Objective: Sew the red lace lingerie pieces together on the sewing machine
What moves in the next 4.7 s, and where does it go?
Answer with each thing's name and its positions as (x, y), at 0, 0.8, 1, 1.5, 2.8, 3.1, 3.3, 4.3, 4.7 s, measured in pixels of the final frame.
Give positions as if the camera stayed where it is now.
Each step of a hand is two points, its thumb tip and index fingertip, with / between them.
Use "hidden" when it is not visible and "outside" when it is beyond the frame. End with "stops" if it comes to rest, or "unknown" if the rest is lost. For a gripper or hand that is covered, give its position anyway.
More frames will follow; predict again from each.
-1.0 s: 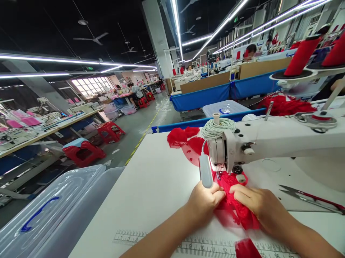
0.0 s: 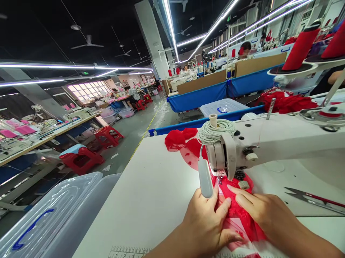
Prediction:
red lace and mesh lingerie piece: (238, 209) (235, 206) (235, 206) (238, 206) (236, 203) (235, 199) (234, 198) (231, 193) (229, 184)
left hand: (248, 244)/(229, 200) (238, 229)/(227, 197) (236, 226)/(225, 196) (257, 257)/(226, 209) (248, 247)/(225, 197) outside/(228, 204) outside/(228, 204) (233, 217)/(225, 200) (219, 196)/(225, 200)
right hand: (252, 204)/(235, 202) (248, 204)/(234, 200) (248, 202)/(233, 199) (246, 204)/(232, 202) (254, 202)/(234, 197) (249, 199)/(238, 203) (247, 200)/(238, 203) (255, 204)/(235, 192) (241, 199)/(232, 198)

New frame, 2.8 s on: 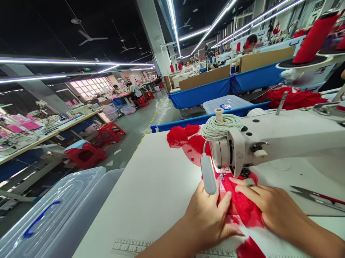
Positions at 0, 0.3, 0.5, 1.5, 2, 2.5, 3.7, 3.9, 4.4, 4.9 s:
red lace and mesh lingerie piece: (239, 199) (238, 195) (237, 194) (234, 190) (232, 181) (231, 184) (233, 187) (232, 185) (229, 183) (227, 181)
left hand: (251, 243)/(228, 193) outside/(231, 200) outside/(230, 201) (236, 213)/(227, 196) (222, 192)/(228, 197) (231, 195)/(228, 203) (262, 253)/(235, 201) (261, 250)/(234, 199) (258, 238)/(230, 198) (265, 249)/(233, 201)
right hand: (257, 198)/(237, 194) (252, 196)/(241, 200) (251, 196)/(241, 200) (259, 201)/(238, 188) (245, 196)/(235, 194) (262, 189)/(249, 185) (256, 205)/(242, 207) (256, 204)/(241, 205) (253, 197)/(242, 201) (249, 198)/(235, 192)

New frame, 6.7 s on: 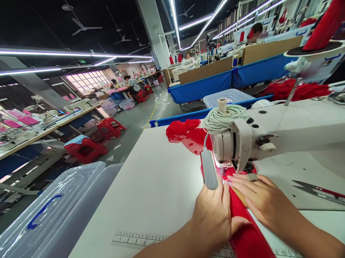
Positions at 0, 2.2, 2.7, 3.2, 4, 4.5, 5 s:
red lace and mesh lingerie piece: (250, 237) (266, 252) (284, 255) (270, 251) (264, 252) (263, 253) (262, 244)
left hand: (260, 227)/(234, 182) outside outside/(286, 249) outside (234, 220)/(233, 206) (234, 229)/(245, 231) (239, 229)/(246, 231)

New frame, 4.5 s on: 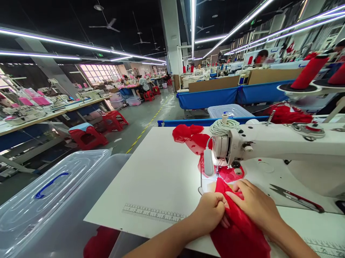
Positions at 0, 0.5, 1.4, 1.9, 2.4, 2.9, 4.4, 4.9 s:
red lace and mesh lingerie piece: (238, 225) (238, 220) (230, 213) (228, 212) (229, 208) (228, 205) (229, 208) (231, 210)
left hand: (220, 210)/(228, 211) (224, 211)/(228, 212) (217, 181)/(214, 186) (211, 173)/(213, 180) (217, 196)/(216, 191) (217, 192)/(220, 181) (216, 192)/(217, 183) (215, 191)/(216, 183)
right hand: (232, 191)/(239, 194) (248, 176)/(251, 178) (231, 195)/(218, 189) (233, 192)/(219, 187) (236, 192)/(219, 182) (236, 190)/(221, 179) (234, 187)/(221, 178) (234, 186)/(221, 179)

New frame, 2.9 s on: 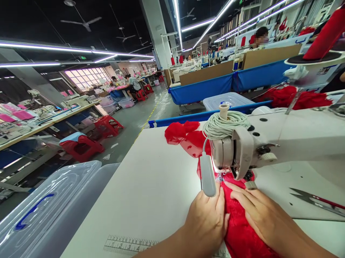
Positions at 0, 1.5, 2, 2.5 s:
left hand: (225, 209)/(226, 192) (222, 208)/(223, 193) (221, 206)/(221, 194) (218, 205)/(220, 194)
right hand: (249, 204)/(227, 191) (246, 200)/(227, 188) (246, 199)/(227, 189) (245, 198)/(223, 183)

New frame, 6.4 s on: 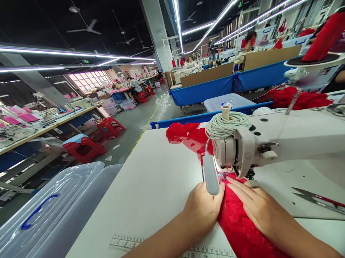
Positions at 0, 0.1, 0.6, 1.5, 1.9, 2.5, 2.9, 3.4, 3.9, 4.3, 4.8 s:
red lace and mesh lingerie piece: (239, 221) (238, 220) (239, 221) (243, 221) (244, 224) (248, 224) (249, 224) (248, 222) (245, 219) stops
right hand: (247, 198)/(225, 179) (247, 198)/(226, 178) (250, 199)/(225, 180) (248, 198)/(226, 185) (249, 195)/(228, 184) (260, 200)/(240, 198) (258, 199)/(239, 198) (255, 198)/(238, 196) (254, 194)/(236, 190) (256, 197)/(233, 191) (261, 205)/(235, 196)

